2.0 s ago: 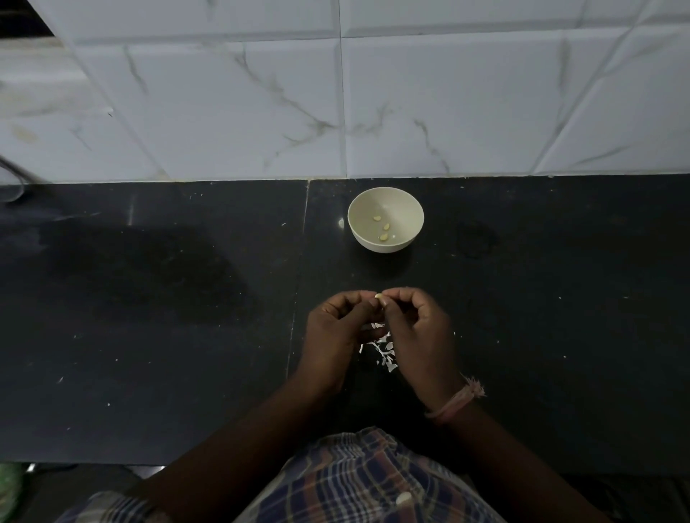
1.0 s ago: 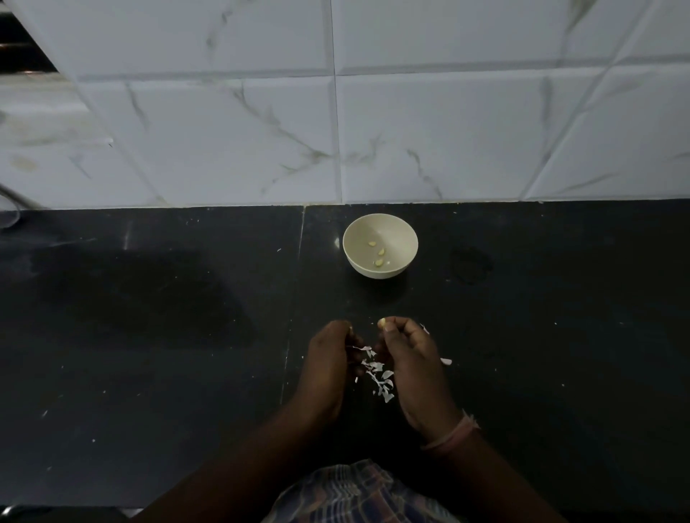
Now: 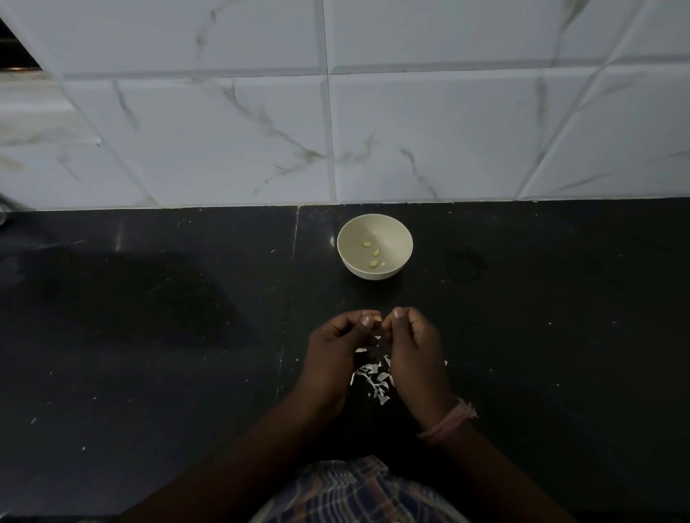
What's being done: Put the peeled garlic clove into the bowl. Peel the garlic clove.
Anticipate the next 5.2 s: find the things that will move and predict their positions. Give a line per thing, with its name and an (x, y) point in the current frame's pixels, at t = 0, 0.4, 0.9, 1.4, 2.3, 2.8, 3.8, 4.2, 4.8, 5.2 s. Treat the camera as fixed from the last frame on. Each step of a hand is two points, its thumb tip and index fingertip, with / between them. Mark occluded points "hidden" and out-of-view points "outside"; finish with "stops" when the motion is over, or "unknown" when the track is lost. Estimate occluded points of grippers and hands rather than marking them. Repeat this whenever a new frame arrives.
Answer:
small garlic clove: (377, 318) (368, 313) (376, 268) (376, 263) (382, 258) stops
small garlic clove: hidden hidden hidden hidden hidden (425, 358) (392, 345) (388, 341) (382, 334) (382, 332)
left hand: (371, 320)/(381, 320) (362, 312)/(377, 317) (355, 288)/(366, 280) (349, 283)/(357, 273) (392, 332)/(405, 325) (416, 364)/(423, 362) (389, 350)/(390, 348) (384, 349)/(385, 346) (380, 338)/(381, 334) (382, 339)/(382, 334)
right hand: (397, 309)/(382, 327) (372, 320)/(367, 307) (380, 273)/(377, 264) (379, 268)/(379, 261) (459, 327)/(451, 316) (429, 362)/(421, 361) (397, 347)/(401, 333) (392, 347)/(387, 340) (388, 338)/(381, 336) (384, 335)/(382, 336)

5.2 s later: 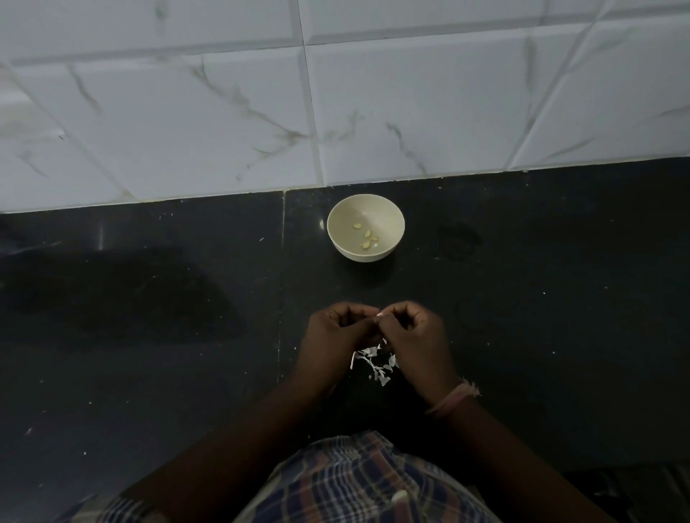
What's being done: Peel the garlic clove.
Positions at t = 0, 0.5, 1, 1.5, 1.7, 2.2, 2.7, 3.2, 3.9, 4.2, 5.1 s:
small garlic clove: (379, 315) (377, 316) (378, 321) (375, 324) stops
left hand: (379, 322)/(379, 317) (376, 322)/(381, 315) (376, 325)/(380, 319) (370, 329)/(373, 324) (368, 329)/(372, 324) (364, 332)/(367, 327) (368, 331)/(373, 323) (368, 337)/(376, 324) (365, 328)/(369, 322) (362, 329)/(371, 327) (363, 323)/(371, 324)
right hand: (382, 318)/(380, 319) (380, 318)/(375, 325) (381, 321)/(374, 328) (380, 323)/(373, 328) (378, 322)/(371, 331) (373, 327)/(367, 331) (380, 321)/(372, 325) (385, 334)/(378, 331) (379, 325)/(374, 323) (379, 326)/(370, 326) (383, 327)/(372, 331)

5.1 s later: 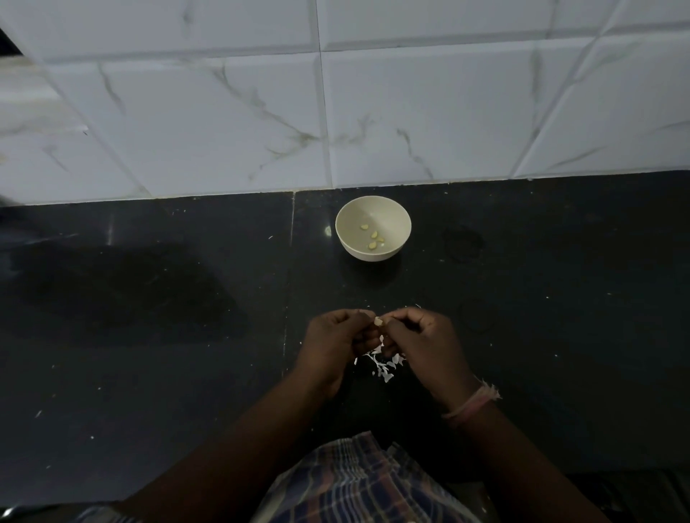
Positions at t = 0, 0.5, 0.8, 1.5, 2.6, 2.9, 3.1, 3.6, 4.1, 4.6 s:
small garlic clove: (378, 321) (378, 320) (378, 320) (382, 322) (372, 319) (372, 318) (371, 317) (375, 308) stops
left hand: (369, 317)/(376, 319) (371, 319)/(374, 314) (372, 324)/(374, 314) (374, 324)/(378, 315) (364, 322)/(370, 319) (364, 323)/(368, 314) (369, 319)/(368, 310) (371, 314)/(381, 314) (370, 314)/(378, 312) (376, 312)/(378, 302)
right hand: (388, 322)/(378, 325) (385, 322)/(378, 328) (380, 321)/(377, 331) (387, 323)/(384, 332) (402, 320)/(396, 333) (385, 319)/(382, 314) (382, 314)/(377, 318) (386, 307)/(376, 312) (384, 303)/(375, 311) (386, 304)/(382, 305)

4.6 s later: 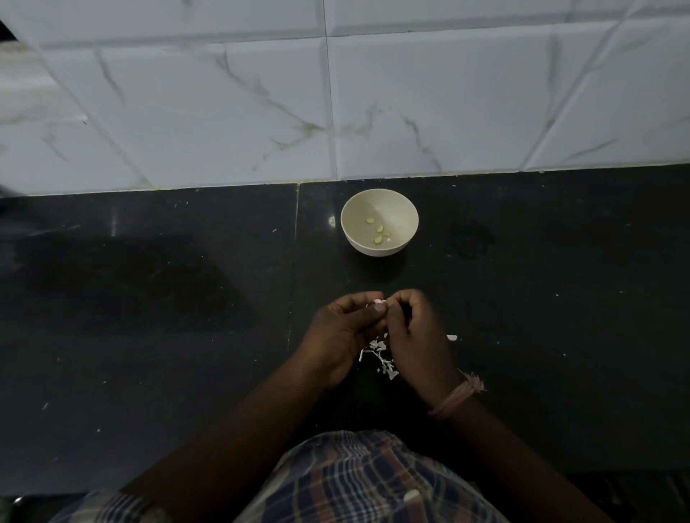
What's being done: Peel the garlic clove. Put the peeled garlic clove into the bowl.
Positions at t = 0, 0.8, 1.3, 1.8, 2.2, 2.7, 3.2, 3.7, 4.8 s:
small garlic clove: (379, 302) (374, 301) (381, 302) (381, 302) (382, 300) (379, 300) (377, 303) (396, 258) (387, 234)
left hand: (382, 311)/(384, 300) (372, 308)/(374, 298) (378, 307)/(376, 300) (378, 307)/(381, 302) (378, 303)/(380, 297) (371, 301)/(377, 300) (368, 305)/(376, 308) (352, 291)/(367, 291) (362, 266)/(376, 274)
right hand: (393, 302)/(389, 303) (391, 313)/(387, 308) (388, 305)/(385, 299) (386, 310)/(388, 313) (405, 298)/(403, 316) (383, 304)/(379, 298) (381, 306)/(376, 303) (401, 252)/(394, 271) (364, 306)/(349, 283)

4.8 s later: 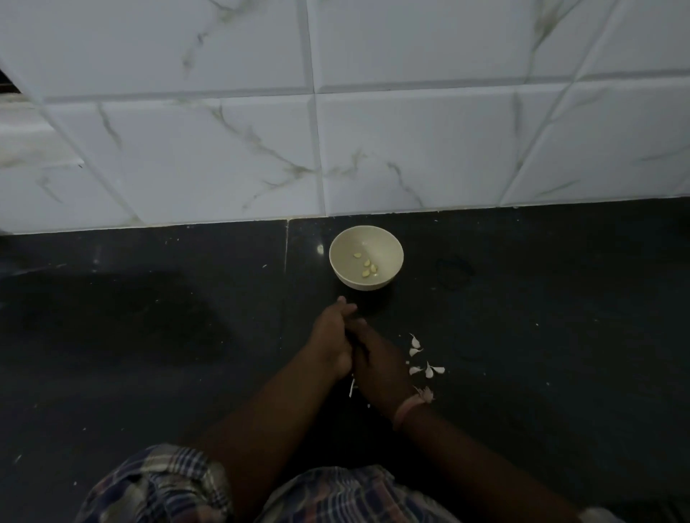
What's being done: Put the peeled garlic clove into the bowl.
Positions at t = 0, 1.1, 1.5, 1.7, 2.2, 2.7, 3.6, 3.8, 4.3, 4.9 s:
small garlic clove: (414, 370) (393, 352) (385, 345) (383, 351) (390, 359) (374, 352) (368, 350) (369, 353) (369, 352) (365, 346)
left hand: (350, 301)/(364, 308) (361, 358)/(378, 331) (381, 348)/(386, 342) (374, 348)/(383, 344) (351, 352)/(355, 344) (359, 356)/(361, 351) (366, 355)/(372, 347) (366, 355)/(373, 348) (367, 355)/(371, 350) (359, 351)/(363, 344)
right hand: (353, 341)/(338, 319) (408, 351)/(412, 354) (387, 350)/(385, 345) (391, 344)/(386, 344) (391, 354)/(388, 359) (384, 356)/(375, 357) (367, 351)/(364, 356) (368, 354)/(366, 362) (372, 352)/(368, 357) (364, 345)/(367, 355)

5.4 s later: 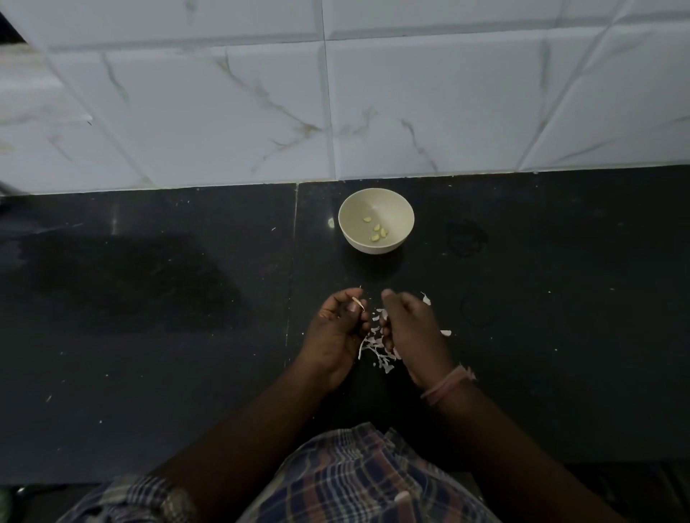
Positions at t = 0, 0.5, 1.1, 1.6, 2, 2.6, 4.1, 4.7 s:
small garlic clove: (357, 302) (359, 304) (375, 292) (379, 289) (378, 288) (379, 289) (375, 295) (377, 289)
left hand: (359, 308)/(363, 295) (358, 309)/(366, 298) (371, 297)/(376, 294) (372, 290)/(383, 294) (371, 293)/(386, 297) (373, 296)/(386, 295) (369, 295)/(367, 276) (378, 295)/(369, 276)
right hand: (386, 294)/(382, 315) (366, 307)/(362, 309) (381, 293)/(377, 290) (381, 289)/(379, 293) (385, 289)/(378, 290) (386, 291)/(381, 291) (378, 293)/(377, 298) (383, 288)/(379, 294)

